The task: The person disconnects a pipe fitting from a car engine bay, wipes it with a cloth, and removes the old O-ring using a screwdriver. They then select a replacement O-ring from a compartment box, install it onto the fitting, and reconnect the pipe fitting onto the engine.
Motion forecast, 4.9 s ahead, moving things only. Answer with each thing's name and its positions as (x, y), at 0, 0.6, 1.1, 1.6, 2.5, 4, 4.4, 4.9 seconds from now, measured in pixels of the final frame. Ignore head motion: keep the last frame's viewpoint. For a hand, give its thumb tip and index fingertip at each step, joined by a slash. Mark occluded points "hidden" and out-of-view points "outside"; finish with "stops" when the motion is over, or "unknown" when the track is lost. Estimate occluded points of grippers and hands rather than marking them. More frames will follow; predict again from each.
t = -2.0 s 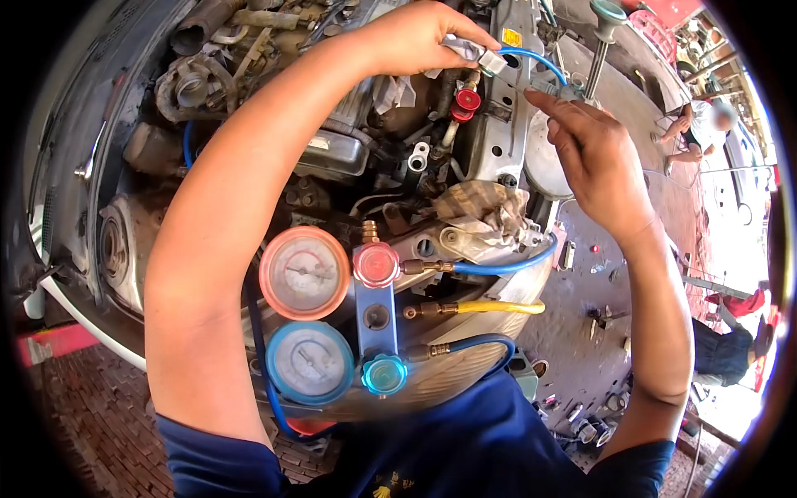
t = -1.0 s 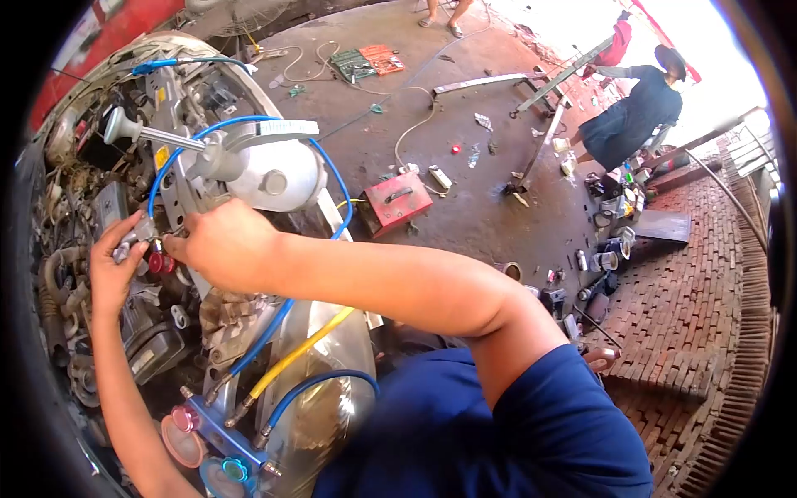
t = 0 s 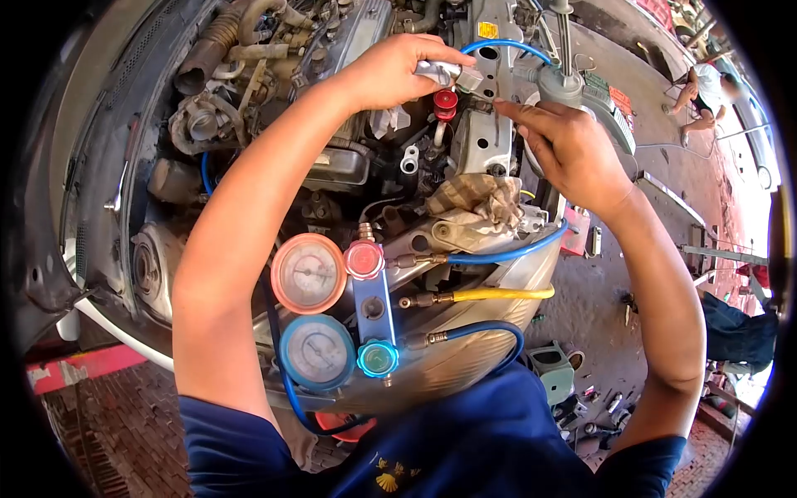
silver metal pipe fitting: (458, 76) (465, 75) (468, 71) (464, 73) (467, 80) (482, 90) (476, 78) (473, 74)
crumpled gray cloth: (389, 121) (383, 119) (394, 115) (392, 116) (394, 121) (412, 125) stops
left hand: (438, 83)/(475, 64) (450, 87)/(477, 64) (452, 87)/(474, 64) (447, 86)/(475, 63) (451, 93)/(475, 72) (465, 100)/(487, 82) (454, 86)/(480, 65) (466, 87)/(482, 64)
right hand: (529, 131)/(502, 105) (537, 134)/(509, 106) (547, 139)/(509, 102) (531, 129)/(502, 101) (521, 112)/(504, 99) (523, 109)/(505, 99) (516, 136)/(493, 99) (483, 93)/(472, 99)

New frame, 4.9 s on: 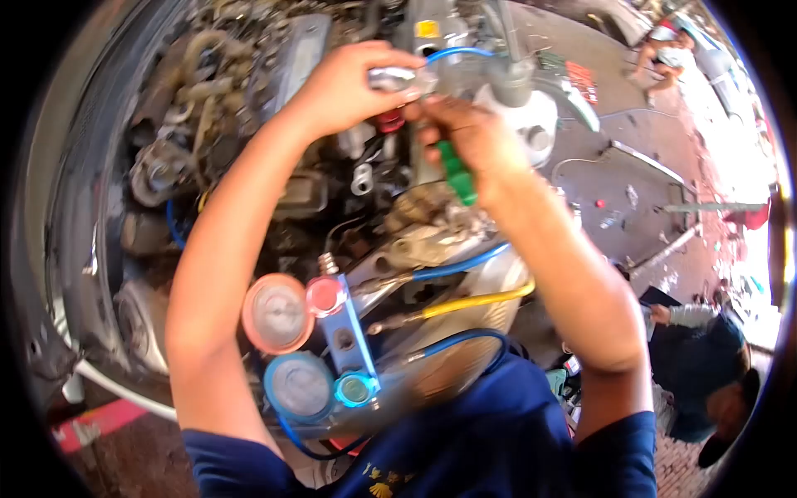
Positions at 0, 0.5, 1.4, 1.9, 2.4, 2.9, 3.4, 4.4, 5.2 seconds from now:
silver metal pipe fitting: (411, 81) (389, 84) (390, 77) (383, 72) (369, 114) hidden hidden (347, 113) (347, 113)
green-handled screwdriver: (451, 162) (401, 173) (424, 169) (432, 172) (515, 261) hidden hidden (518, 200) (541, 275)
crumpled gray cloth: (355, 139) (360, 139) (345, 133) (337, 131) (359, 122) (533, 286) (541, 416) outside outside
small worn O-ring: hidden hidden hidden hidden (513, 167) (558, 274) (517, 214) (460, 147) hidden
left hand: (405, 96)/(419, 68) (391, 97)/(411, 64) (382, 91)/(403, 62) (378, 84)/(393, 55) (361, 126)/(387, 89) (559, 302)/(562, 272) (542, 403)/(569, 391) outside/(495, 497) outside
right hand: (422, 100)/(411, 108) (408, 97)/(400, 107) (410, 95)/(397, 96) (420, 98)/(407, 103) (519, 172)/(500, 179) (569, 291)/(547, 291) (612, 385)/(575, 382) (460, 153)/(475, 158) (723, 198)/(656, 229)

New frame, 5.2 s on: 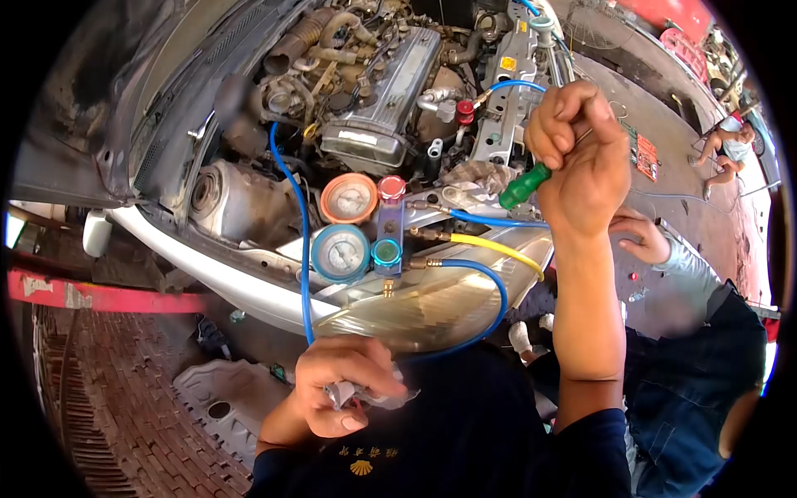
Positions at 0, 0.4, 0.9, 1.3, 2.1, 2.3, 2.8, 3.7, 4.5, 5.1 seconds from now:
silver metal pipe fitting: (440, 103) (440, 103) (440, 103) (440, 103) (440, 103) (440, 103) (440, 103) (447, 82) (427, 77) (426, 75)
green-handled screwdriver: (530, 182) (443, 299) (223, 174) (214, 75) (257, 44) stops
crumpled gray cloth: (371, 393) (300, 396) (250, 403) (258, 406) (246, 388) (188, 346) (441, 199) (443, 120) (434, 80) (424, 94)
left hand: (362, 421)/(393, 380) (277, 397)/(340, 391) (229, 391)/(275, 393) (240, 395)/(271, 391) (226, 381)/(261, 373) (161, 349)/(192, 334) (415, 139)/(446, 111) (429, 82)/(433, 74) (409, 78)/(417, 67) (408, 77)/(410, 66)
right hand: (599, 100)/(563, 114) (416, 223)/(397, 251) (196, 206)/(186, 201) (198, 90)/(186, 91) (243, 44)/(239, 34) (157, 155)/(170, 138) (439, 190)/(440, 163) (469, 104)/(465, 101) (424, 84)/(431, 89) (430, 86)/(429, 83)

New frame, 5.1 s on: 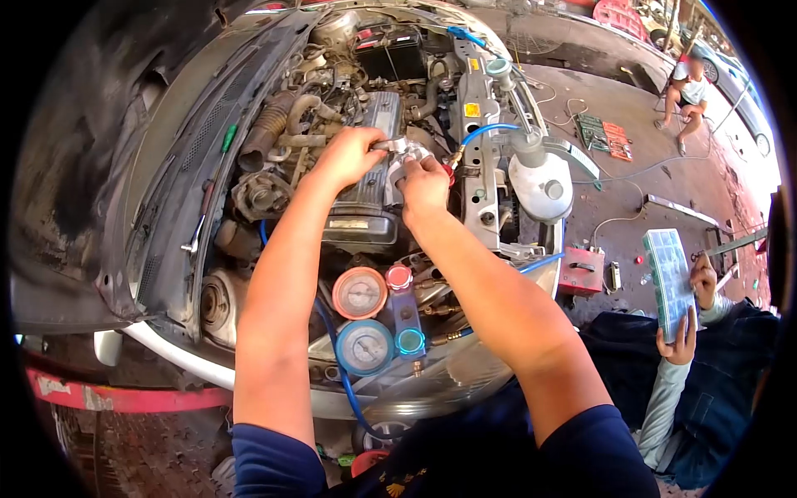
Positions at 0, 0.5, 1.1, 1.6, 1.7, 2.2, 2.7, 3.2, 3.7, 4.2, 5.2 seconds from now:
silver metal pipe fitting: (398, 147) (399, 150) (396, 157) (387, 163) (387, 164) (397, 160) (398, 150) (403, 168) (411, 171) stops
crumpled gray cloth: (401, 168) (410, 156) (403, 161) (385, 191) (384, 193) (386, 185) (382, 183) (376, 257) (564, 252) (393, 420) (339, 393)
left hand: (382, 155)/(381, 142) (378, 158)/(381, 145) (378, 167)/(382, 154) (368, 174)/(371, 161) (371, 175)/(372, 161) (374, 169)/(381, 156) (374, 159)/(383, 147) (390, 175)/(393, 160) (398, 211)/(402, 166) (372, 444)/(362, 413) (302, 393)/(281, 345)
right hand: (405, 158)/(403, 155) (401, 158)/(401, 157) (405, 161)/(404, 165) (397, 162)/(393, 161) (397, 163)/(394, 161) (404, 161)/(400, 156) (394, 161)/(389, 156) (396, 228)/(379, 231) (591, 256)/(578, 225) (405, 460)/(378, 425) (545, 404)/(547, 388)

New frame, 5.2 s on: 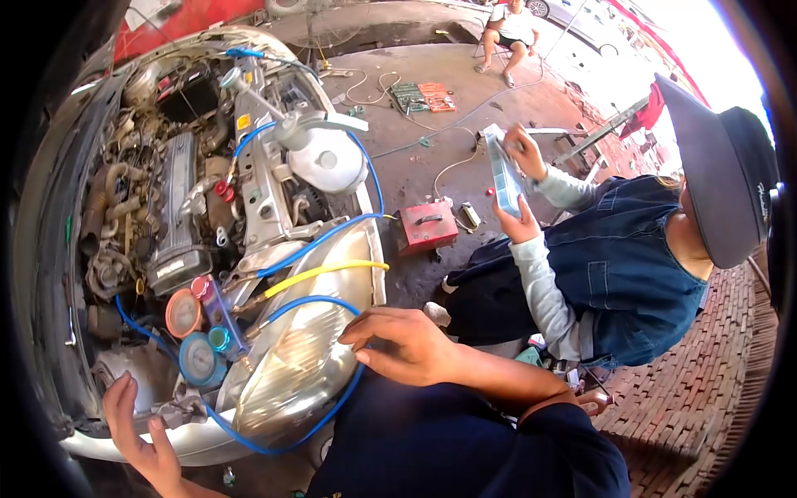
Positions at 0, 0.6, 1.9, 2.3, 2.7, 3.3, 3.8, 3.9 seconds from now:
clear plastic compartment box of O-rings: (503, 171) (513, 176) (367, 251) (407, 278) (413, 323) (413, 283) (414, 294) (415, 279)
left hand: (153, 414)/(129, 381) (440, 409)/(456, 369) (351, 320)/(341, 288) (353, 329)/(348, 289) (310, 322)/(350, 299) (416, 347)/(373, 251) (426, 341)/(408, 273) (427, 332)/(408, 273)
right hand: (362, 356)/(351, 339) (513, 199)/(537, 193) (401, 292)/(418, 320) (461, 314)/(463, 236) (476, 361)/(426, 322) (449, 355)/(429, 294) (518, 289)/(469, 250) (529, 261)/(475, 242)

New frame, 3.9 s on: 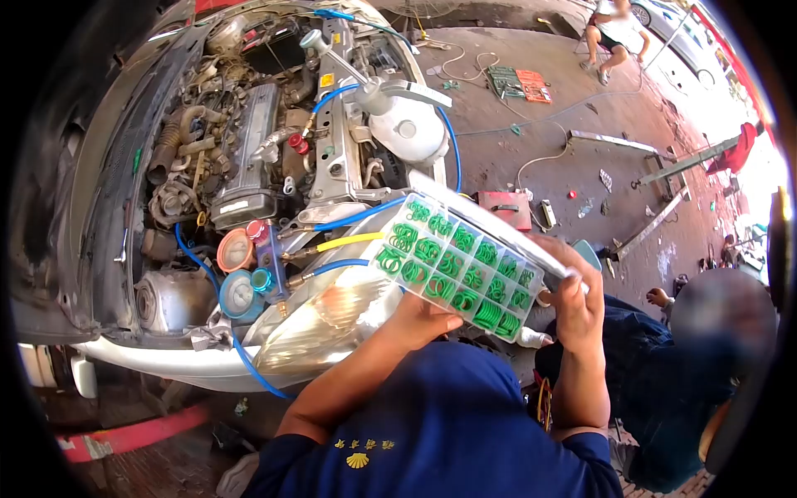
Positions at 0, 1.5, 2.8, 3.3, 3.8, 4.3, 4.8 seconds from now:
clear plastic compartment box of O-rings: (456, 268) (468, 263) (473, 250) (480, 250) (459, 246) (479, 250) (492, 226)
bright green O-ring: hidden hidden hidden hidden hidden (445, 229) (318, 147)
left hand: (461, 323)/(460, 259) (454, 300)/(463, 270) (503, 295)/(510, 281) (514, 293)/(510, 293) (510, 290)/(504, 284) (436, 230)/(440, 225) (313, 143)/(308, 142)
right hand: (574, 281)/(530, 245) (558, 255)/(538, 253) (536, 256)/(525, 246) (535, 260)/(530, 248) (525, 258)/(517, 252) (541, 253)/(532, 246) (571, 241)/(558, 233)

